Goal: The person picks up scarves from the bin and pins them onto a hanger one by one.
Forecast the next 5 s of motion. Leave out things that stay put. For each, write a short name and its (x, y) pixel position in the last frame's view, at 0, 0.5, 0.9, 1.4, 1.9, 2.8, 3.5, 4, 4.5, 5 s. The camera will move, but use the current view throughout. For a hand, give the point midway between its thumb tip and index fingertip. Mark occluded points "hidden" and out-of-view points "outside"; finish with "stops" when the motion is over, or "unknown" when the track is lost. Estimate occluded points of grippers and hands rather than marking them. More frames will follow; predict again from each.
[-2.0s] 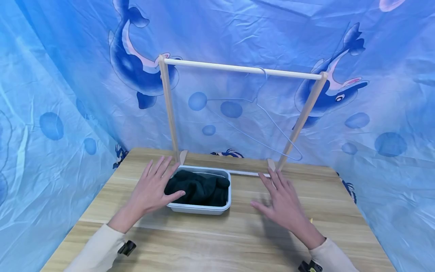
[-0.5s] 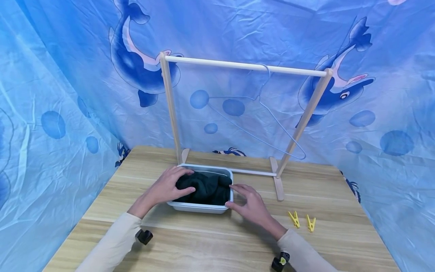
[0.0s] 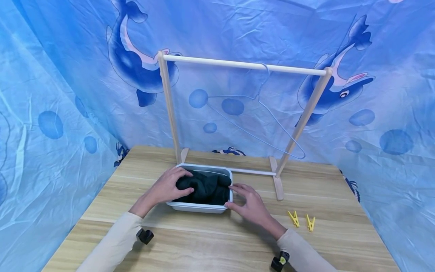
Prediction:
dark green scarf: (200, 187) (200, 186) (200, 186) (200, 186) (200, 186) (201, 183) (201, 179) (201, 176) stops
left hand: (188, 185) (187, 185) (186, 176) (189, 178) (189, 175) (186, 164) (183, 156) (181, 149) stops

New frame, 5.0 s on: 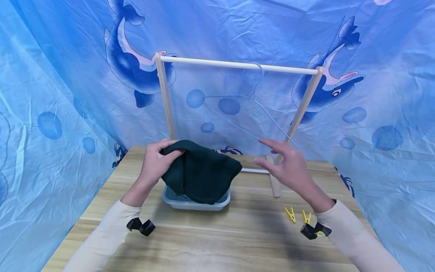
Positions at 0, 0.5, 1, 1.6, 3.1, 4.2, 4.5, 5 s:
dark green scarf: (200, 172) (201, 173) (204, 172) (207, 171) (206, 169) (212, 162) (215, 155) (220, 153)
light blue wire hanger: (247, 116) (247, 116) (247, 116) (249, 117) (257, 116) (243, 134) (240, 138) (231, 144)
left hand: (179, 146) (180, 147) (183, 147) (185, 143) (183, 140) (187, 126) (190, 119) (197, 116)
right hand: (254, 151) (273, 125) (275, 126) (281, 126) (293, 127) (278, 142) (275, 145) (267, 150)

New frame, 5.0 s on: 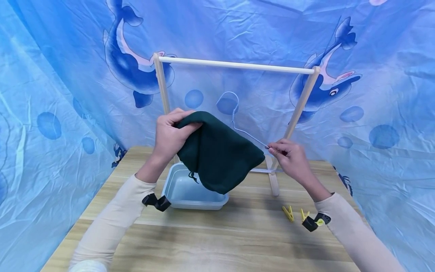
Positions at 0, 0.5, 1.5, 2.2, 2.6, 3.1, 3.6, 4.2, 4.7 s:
dark green scarf: (218, 152) (218, 157) (221, 164) (221, 166) (221, 170) (220, 168) (222, 169) stops
light blue wire hanger: (230, 144) (224, 146) (216, 148) (212, 147) (214, 147) (212, 149) (211, 149) (211, 150) (214, 146)
left hand: (195, 116) (199, 122) (204, 133) (208, 137) (206, 129) (203, 134) (204, 140) (205, 146) (206, 143)
right hand: (265, 149) (260, 153) (255, 155) (253, 156) (252, 158) (250, 160) (251, 159) (252, 158) (254, 155)

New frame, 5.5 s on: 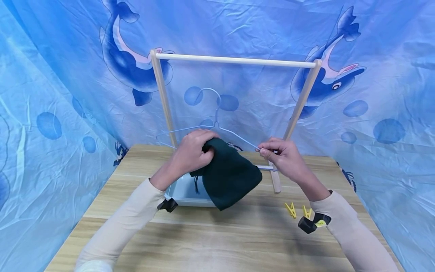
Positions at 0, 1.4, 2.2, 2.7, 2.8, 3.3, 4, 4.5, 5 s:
dark green scarf: (226, 172) (217, 182) (214, 180) (214, 172) (214, 169) (212, 153) (209, 141) (216, 154) (215, 171)
light blue wire hanger: (214, 142) (208, 148) (204, 150) (204, 151) (204, 151) (201, 151) (200, 150) (206, 151) (205, 154)
left hand: (212, 143) (216, 147) (220, 160) (215, 143) (212, 140) (199, 123) (186, 113) (201, 129) (210, 148)
right hand: (256, 152) (249, 154) (245, 157) (246, 158) (246, 158) (244, 160) (242, 161) (245, 158) (245, 156)

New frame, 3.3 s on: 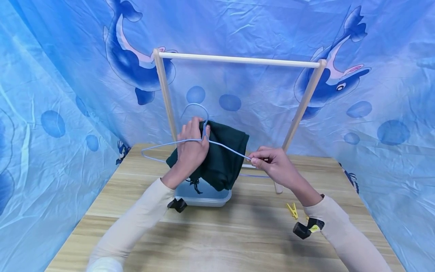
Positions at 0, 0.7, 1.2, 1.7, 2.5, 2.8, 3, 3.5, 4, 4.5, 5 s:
dark green scarf: (215, 154) (212, 141) (219, 154) (217, 172) (216, 178) (217, 176) (216, 176) (214, 171) (214, 166) (214, 173) (215, 178)
left hand: (202, 124) (189, 114) (203, 129) (213, 149) (220, 158) (220, 159) (217, 158) (207, 154) (199, 144) (208, 154) (216, 160)

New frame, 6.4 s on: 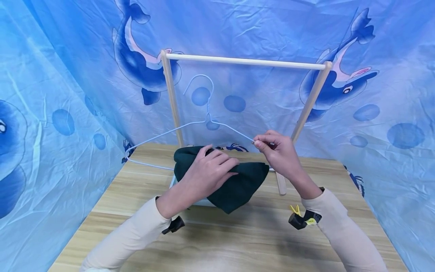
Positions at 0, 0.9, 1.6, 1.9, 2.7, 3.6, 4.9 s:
dark green scarf: (224, 180) (218, 180) (221, 183) (222, 183) (227, 181) (223, 179) (203, 177)
light blue wire hanger: (207, 141) (202, 149) (201, 152) (201, 152) (205, 145) stops
left hand: (234, 170) (229, 162) (229, 173) (227, 173) (214, 165) (190, 154) (176, 141)
right hand: (251, 142) (244, 149) (245, 152) (245, 152) (251, 147) (252, 147) (246, 147)

